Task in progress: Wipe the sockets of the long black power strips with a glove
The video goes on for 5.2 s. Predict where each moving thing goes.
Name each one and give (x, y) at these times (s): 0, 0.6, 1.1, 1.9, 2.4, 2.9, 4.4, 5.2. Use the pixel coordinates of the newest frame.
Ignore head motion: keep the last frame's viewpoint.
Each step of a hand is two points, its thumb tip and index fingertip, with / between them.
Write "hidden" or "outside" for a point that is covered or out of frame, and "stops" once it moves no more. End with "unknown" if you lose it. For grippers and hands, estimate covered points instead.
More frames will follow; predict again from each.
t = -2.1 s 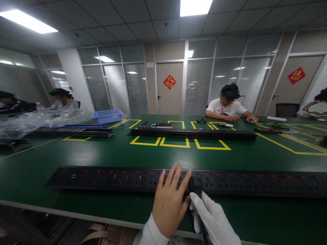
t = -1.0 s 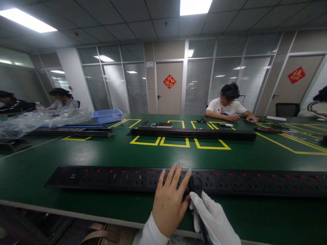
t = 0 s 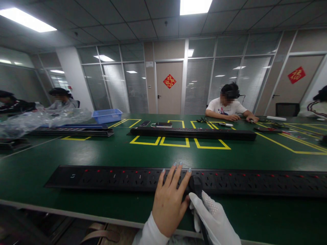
long black power strip with red indicators: (188, 181) (188, 181) (188, 181) (188, 181) (188, 181) (188, 181) (188, 181) (180, 182)
black plug with cable: (195, 185) (195, 185) (195, 185) (204, 187) (210, 185) (207, 185) (210, 184) (191, 185)
left hand: (192, 193)/(191, 171) (191, 193)/(191, 171) (191, 192)/(192, 171) (191, 192)/(191, 171) (192, 192)/(192, 171) (192, 192)/(191, 171) (191, 191)/(191, 171) (183, 190)/(187, 169)
right hand: (189, 192)/(188, 193) (189, 193)/(187, 196) (190, 193)/(190, 200) (204, 192)/(201, 208) (215, 187)/(211, 198) (210, 187)/(211, 206) (211, 191)/(208, 186) (187, 193)/(185, 196)

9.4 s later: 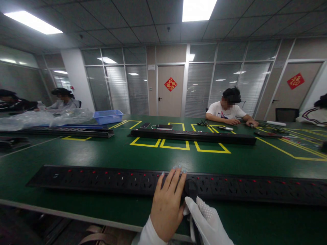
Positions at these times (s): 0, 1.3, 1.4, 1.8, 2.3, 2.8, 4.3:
right hand: (185, 197)/(183, 200) (183, 200)/(180, 198) (184, 200)/(180, 198) (183, 200)/(179, 199) (181, 202)/(180, 200) stops

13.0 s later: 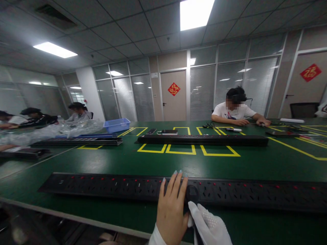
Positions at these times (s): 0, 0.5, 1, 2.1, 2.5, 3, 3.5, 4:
left hand: (183, 199)/(188, 176) (183, 199)/(188, 176) (182, 199)/(188, 176) (181, 200)/(189, 177) (182, 199)/(188, 177) (183, 200)/(188, 177) (183, 201)/(188, 177) (176, 204)/(188, 177)
right hand: (192, 212)/(186, 206) (192, 214)/(186, 206) (197, 217)/(187, 203) (194, 218)/(187, 208) (194, 218)/(187, 205) (197, 210)/(190, 206) stops

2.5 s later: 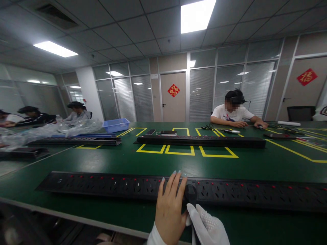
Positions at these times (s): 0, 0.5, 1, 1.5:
left hand: (180, 199)/(187, 177) (181, 200)/(187, 177) (181, 201)/(187, 177) (174, 204)/(186, 177)
right hand: (192, 217)/(185, 205) (195, 210)/(188, 206) stops

